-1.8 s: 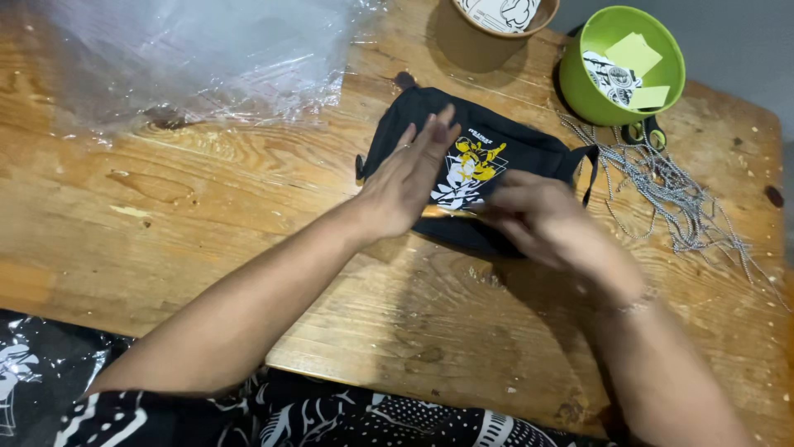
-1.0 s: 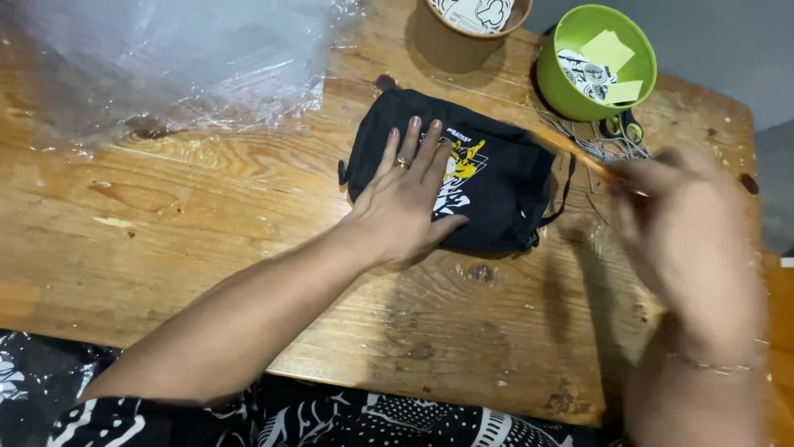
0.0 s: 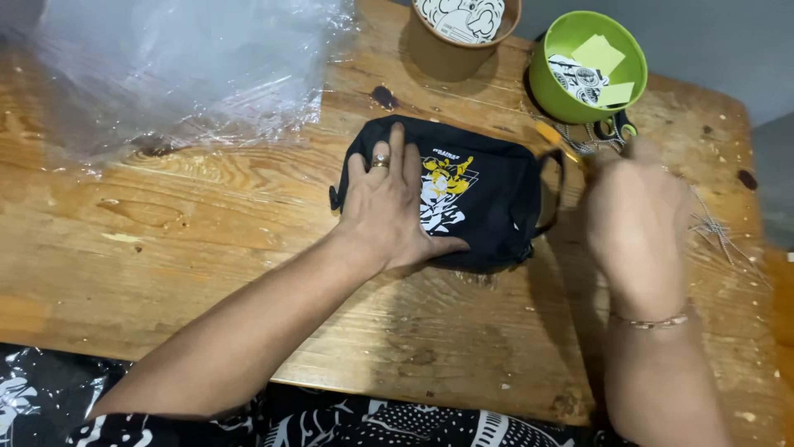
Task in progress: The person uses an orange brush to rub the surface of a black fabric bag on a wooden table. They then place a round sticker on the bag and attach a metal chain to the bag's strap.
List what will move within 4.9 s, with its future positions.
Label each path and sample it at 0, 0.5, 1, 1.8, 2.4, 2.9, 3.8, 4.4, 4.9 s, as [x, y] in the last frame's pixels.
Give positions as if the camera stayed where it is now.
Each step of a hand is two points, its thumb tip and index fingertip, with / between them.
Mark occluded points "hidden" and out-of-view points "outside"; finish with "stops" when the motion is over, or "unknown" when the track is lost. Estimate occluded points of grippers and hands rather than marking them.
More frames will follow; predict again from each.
orange toothbrush: [572, 151] [575, 172] [513, 230] [542, 237] [483, 179] [554, 180] [461, 200] [459, 240] [496, 246]
left hand: [470, 248]/[409, 148] [474, 247]/[411, 150] [473, 246]/[424, 145] [466, 250]/[426, 146] [467, 250]/[425, 144] [468, 249]/[420, 144] [439, 163]/[427, 131] [447, 178]/[432, 137] [450, 176]/[432, 137]
right hand: [605, 183]/[583, 167] [581, 201]/[584, 199] [542, 229]/[523, 230] [579, 238]/[561, 239] [526, 204]/[496, 183] [572, 194]/[547, 173] [487, 241]/[460, 212] [486, 249]/[459, 236] [547, 269]/[506, 246]

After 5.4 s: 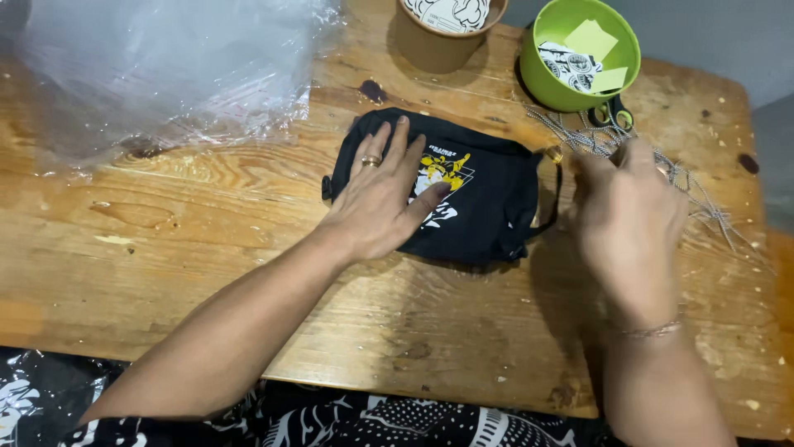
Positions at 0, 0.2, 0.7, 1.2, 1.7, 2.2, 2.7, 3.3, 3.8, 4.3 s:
black fabric pouch: [437, 185] [435, 187] [436, 187] [447, 191] [506, 131] [481, 179] [482, 187] [476, 185] [471, 185] [469, 187]
orange toothbrush: [568, 161] [463, 177] [535, 166] [530, 147] [723, 134] [552, 159] [555, 167] [533, 160] [529, 151] [513, 153]
left hand: [447, 184]/[423, 138] [444, 185]/[419, 136] [451, 197]/[416, 144] [386, 158]/[353, 117] [386, 168]/[393, 146] [443, 189]/[400, 137] [448, 214]/[401, 141] [451, 214]/[399, 156] [450, 216]/[396, 162] [443, 218]/[396, 165]
right hand: [587, 178]/[572, 159] [498, 203]/[477, 178] [557, 182]/[548, 174] [510, 179]/[520, 157] [616, 150]/[636, 131] [569, 186]/[566, 175] [587, 184]/[586, 182] [559, 172]/[547, 165] [547, 166]/[541, 160] [539, 175]/[530, 161]

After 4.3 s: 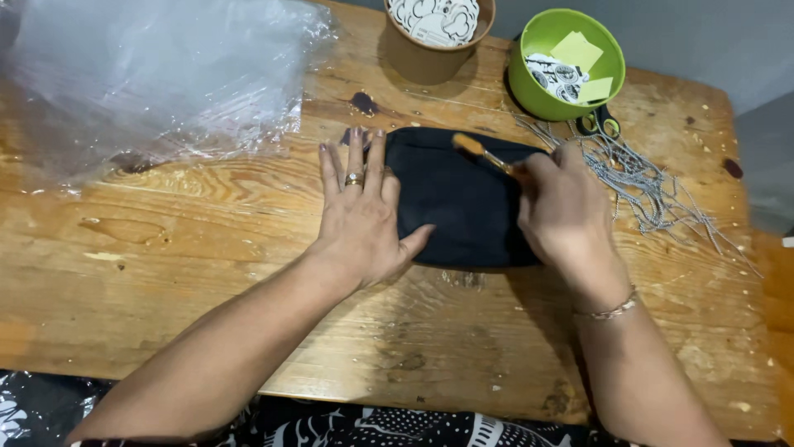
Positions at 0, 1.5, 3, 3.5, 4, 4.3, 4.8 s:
black fabric pouch: [459, 197] [452, 201] [417, 188] [414, 188] [413, 187] [419, 189] [423, 192]
orange toothbrush: [501, 164] [444, 173] [498, 204] [522, 227] [526, 181] [483, 189] [496, 244]
left hand: [434, 229]/[387, 177] [422, 239]/[397, 167] [417, 224]/[426, 173] [438, 228]/[428, 170] [437, 229]/[428, 169] [430, 192]/[402, 137] [370, 155]/[372, 120]
right hand: [528, 185]/[518, 172] [474, 219]/[463, 198] [535, 221]/[518, 214] [560, 233]/[547, 233] [550, 197]/[545, 182] [515, 202]/[495, 197] [535, 245]/[520, 246]

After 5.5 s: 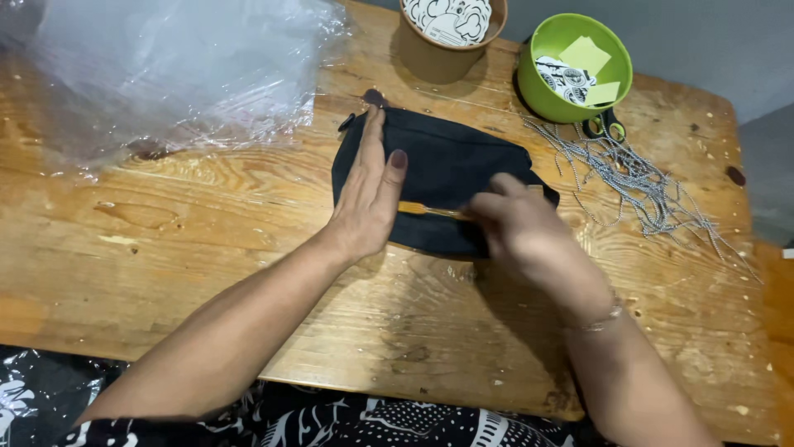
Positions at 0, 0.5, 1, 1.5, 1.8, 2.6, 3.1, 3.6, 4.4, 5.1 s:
black fabric pouch: [432, 183] [431, 177] [430, 175] [434, 179] [434, 180] [453, 203] [445, 215] [454, 199] [446, 194] [448, 193]
orange toothbrush: [453, 214] [465, 198] [447, 181] [447, 188] [432, 199] [436, 167] [471, 176] [454, 177] [493, 155] [483, 161]
left hand: [397, 156]/[377, 111] [408, 158]/[390, 113] [432, 170]/[406, 124] [431, 175]/[405, 125] [433, 181]/[403, 116] [362, 136]/[394, 133] [373, 165]/[358, 149] [413, 193]/[407, 148] [422, 200]/[393, 152] [422, 196]/[391, 152]
right hand: [479, 219]/[465, 220] [498, 210]/[484, 209] [477, 199]/[461, 191] [478, 203]/[465, 198] [448, 209]/[435, 206] [462, 183]/[449, 174] [498, 192]/[489, 185] [477, 202]/[472, 191] [521, 196]/[507, 178] [502, 207]/[496, 184]

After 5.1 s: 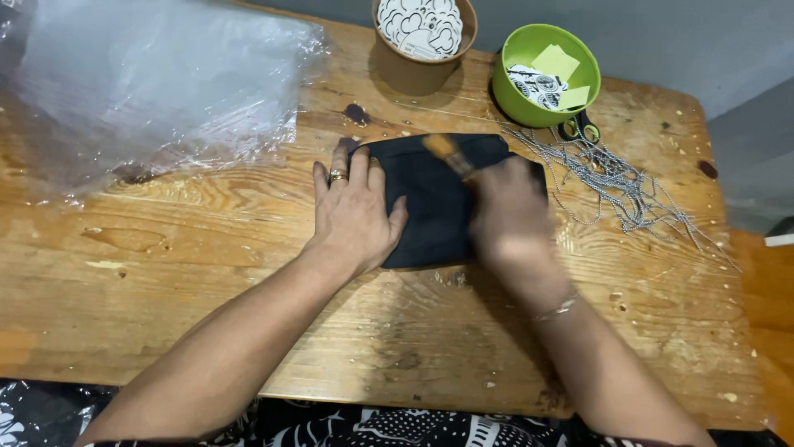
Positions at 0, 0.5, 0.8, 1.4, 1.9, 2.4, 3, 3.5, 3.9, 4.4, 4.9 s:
black fabric pouch: [432, 201] [431, 199] [430, 200] [410, 188] [411, 201] [414, 198] [410, 197] [412, 196] [412, 195] stops
orange toothbrush: [464, 169] [459, 176] [497, 159] [481, 196] [495, 218] [437, 240] [483, 241] [483, 251] [448, 244] [429, 222] [429, 194]
left hand: [406, 205]/[374, 164] [405, 204]/[373, 164] [405, 205]/[373, 164] [438, 212]/[415, 161] [434, 254]/[417, 180] [417, 193]/[394, 137] [391, 175]/[380, 130] stops
right hand: [485, 212]/[478, 190] [481, 215]/[472, 194] [519, 190]/[510, 175] [499, 210]/[500, 201] [514, 221]/[509, 213] [462, 240]/[456, 235] [506, 240]/[504, 242] [501, 246]/[501, 249] [473, 243]/[475, 235] [445, 231]/[440, 228] [452, 218]/[447, 210]

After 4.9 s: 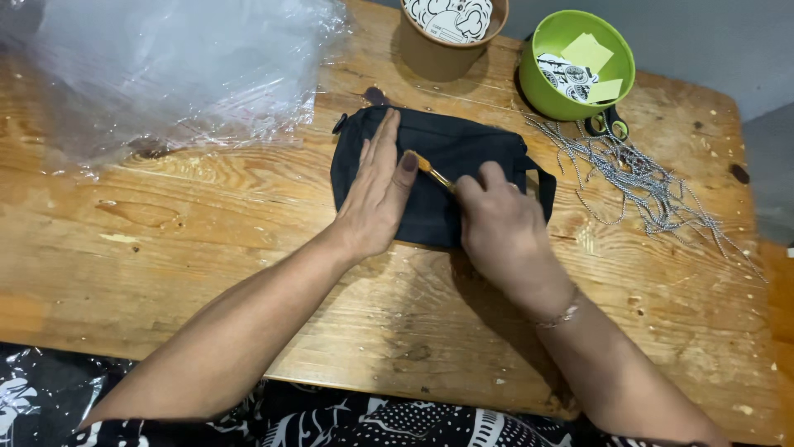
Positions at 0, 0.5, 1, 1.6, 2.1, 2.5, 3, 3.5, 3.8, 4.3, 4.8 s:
black fabric pouch: [429, 176] [427, 174] [427, 175] [429, 176] [431, 179] [429, 179] [429, 179] [415, 172] [413, 175] [409, 191] [387, 166]
orange toothbrush: [447, 183] [430, 213] [431, 193] [418, 133] [528, 157] [426, 148] [414, 155] [462, 152] [532, 144] [471, 248] [460, 212]
left hand: [414, 155]/[399, 113] [412, 158]/[396, 114] [414, 156]/[398, 112] [445, 204]/[431, 162] [443, 202]/[431, 155] [441, 204]/[427, 155] [436, 210]/[422, 166] [436, 196]/[409, 149] [415, 205]/[396, 159] [425, 191]/[433, 162] [400, 173]/[390, 135]
right hand: [469, 209]/[464, 200] [448, 224]/[447, 220] [452, 204]/[455, 200] [451, 149]/[434, 134] [572, 170]/[556, 164] [463, 186]/[443, 164] [443, 199]/[423, 168] [489, 183]/[472, 170] [549, 175]/[544, 160] [508, 249]/[499, 243] [486, 220]/[479, 213]

